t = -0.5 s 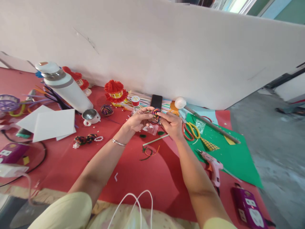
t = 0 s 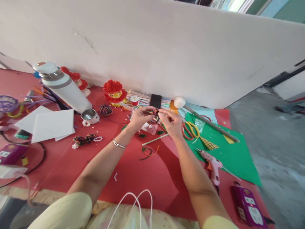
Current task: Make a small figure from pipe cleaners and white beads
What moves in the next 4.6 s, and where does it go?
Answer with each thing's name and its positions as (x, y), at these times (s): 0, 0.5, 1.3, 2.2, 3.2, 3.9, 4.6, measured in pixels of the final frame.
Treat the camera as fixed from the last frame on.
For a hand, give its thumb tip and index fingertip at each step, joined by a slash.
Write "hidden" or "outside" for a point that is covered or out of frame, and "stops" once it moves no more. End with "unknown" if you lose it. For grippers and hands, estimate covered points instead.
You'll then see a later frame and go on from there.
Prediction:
small dark multicolored braided craft piece: (155, 114) (153, 112) (151, 110) (155, 115) (161, 118) (157, 114) (157, 113)
left hand: (155, 117)/(155, 110) (154, 118)/(155, 106) (153, 115)/(153, 107) (154, 119)/(156, 111) (160, 121)/(162, 113) (157, 115)/(155, 110) (156, 114)/(155, 110)
right hand: (159, 115)/(158, 112) (160, 116)/(157, 115) (155, 119)/(154, 121) (161, 115)/(158, 110) (164, 112)/(162, 113) (161, 114)/(160, 115) (159, 115)/(159, 116)

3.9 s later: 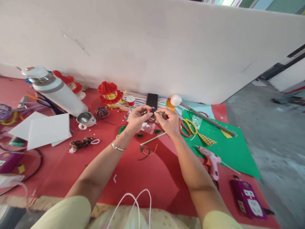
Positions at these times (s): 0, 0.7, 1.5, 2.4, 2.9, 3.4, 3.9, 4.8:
small dark multicolored braided craft piece: (152, 113) (152, 112) (144, 105) (145, 105) (147, 107) (147, 108) (146, 108) (157, 124)
thin sewing needle with clear thread: hidden hidden (150, 113) (150, 114) (151, 115) (150, 115) (151, 114) (160, 111)
left hand: (152, 114)/(150, 109) (151, 113)/(150, 109) (145, 108)/(142, 101) (145, 109)/(142, 102) (146, 109)/(143, 105) (145, 107)/(142, 105) (145, 107)/(142, 105) (159, 124)/(157, 121)
right hand: (156, 113)/(156, 114) (154, 114)/(155, 115) (152, 115)/(150, 116) (152, 117)/(152, 121) (153, 118)/(153, 122) (152, 117)/(152, 122) (152, 116)/(150, 118) (160, 109)/(160, 113)

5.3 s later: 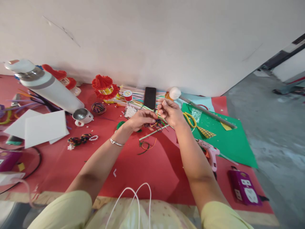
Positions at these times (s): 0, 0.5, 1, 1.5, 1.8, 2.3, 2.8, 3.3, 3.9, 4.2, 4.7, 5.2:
small dark multicolored braided craft piece: (157, 122) (158, 123) (151, 114) (148, 109) stops
thin sewing needle with clear thread: (164, 100) (189, 88) (174, 95) (157, 103) (156, 104) (156, 104) (156, 105) stops
left hand: (157, 122)/(157, 118) (157, 124)/(157, 121) (152, 115)/(150, 112) (146, 108)/(143, 105) (146, 109)/(144, 105) (146, 109)/(144, 104) (146, 109)/(145, 105) (147, 111)/(147, 107) (146, 110)/(146, 105) stops
right hand: (163, 100)/(160, 101) (186, 91)/(185, 92) (175, 97)/(173, 92) (163, 103)/(157, 104) (164, 103)/(158, 103) (163, 103)/(157, 104) (162, 104)/(156, 105) (159, 106)/(154, 107) (162, 104)/(156, 106) (161, 105)/(155, 106) stops

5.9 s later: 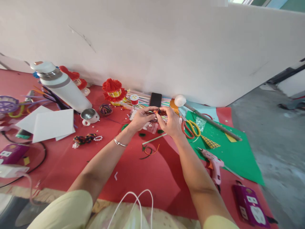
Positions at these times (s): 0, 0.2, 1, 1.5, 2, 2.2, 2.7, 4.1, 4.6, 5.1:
small dark multicolored braided craft piece: (158, 113) (157, 114) (153, 108) (151, 107) (145, 101) (144, 101) (146, 104) (150, 109) (155, 112) (152, 110)
thin sewing needle with clear thread: hidden hidden hidden (149, 124) (144, 129) (137, 139) (133, 151) (168, 111) (168, 112) (158, 118)
left hand: (157, 116)/(157, 109) (156, 116)/(156, 110) (154, 112)/(152, 106) (152, 110)/(149, 105) (146, 105)/(142, 100) (145, 104)/(140, 99) (147, 106)/(144, 101) (150, 110)/(150, 106) (153, 112)/(151, 109) (149, 110)/(148, 108)
right hand: (158, 116)/(159, 110) (156, 118)/(156, 111) (153, 122)/(149, 121) (151, 123)/(149, 124) (143, 128)/(142, 134) (140, 142)/(141, 148) (144, 152)/(145, 157) (167, 112)/(168, 106) (171, 107)/(172, 107) (161, 120)/(156, 119)

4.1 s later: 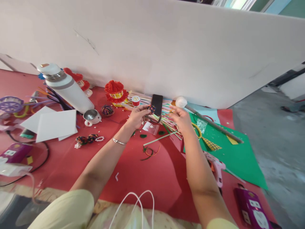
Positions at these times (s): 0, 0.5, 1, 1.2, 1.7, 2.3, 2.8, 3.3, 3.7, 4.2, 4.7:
small dark multicolored braided craft piece: (152, 110) (156, 114) (154, 111) (155, 113) (155, 112) (156, 112) stops
thin sewing needle with clear thread: (169, 113) (169, 113) (159, 120) (162, 113) (165, 112) (166, 113) (165, 113) (164, 114) stops
right hand: (168, 113)/(169, 107) (172, 108)/(173, 109) (162, 121)/(157, 121) (164, 115)/(161, 114) (168, 112)/(166, 114) (169, 113)/(167, 116) (168, 114)/(166, 117) (167, 114)/(167, 119) (167, 114)/(166, 119) (165, 115)/(165, 120) (165, 116)/(164, 119)

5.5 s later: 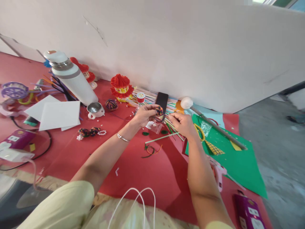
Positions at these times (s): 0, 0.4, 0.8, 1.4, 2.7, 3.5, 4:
small dark multicolored braided craft piece: (160, 112) (160, 113) (160, 113) (160, 111) (159, 106) (153, 106) (156, 107)
left hand: (160, 112)/(159, 108) (158, 112)/(159, 109) (159, 114)/(160, 110) (159, 112)/(160, 106) (159, 106)/(155, 105) (152, 102)/(149, 103) (156, 104)/(153, 106)
right hand: (169, 116)/(168, 121) (168, 116)/(168, 120) (169, 117)/(169, 121) (167, 114)/(166, 117) (165, 115)/(163, 115) (163, 120)/(163, 116) (169, 117)/(166, 114)

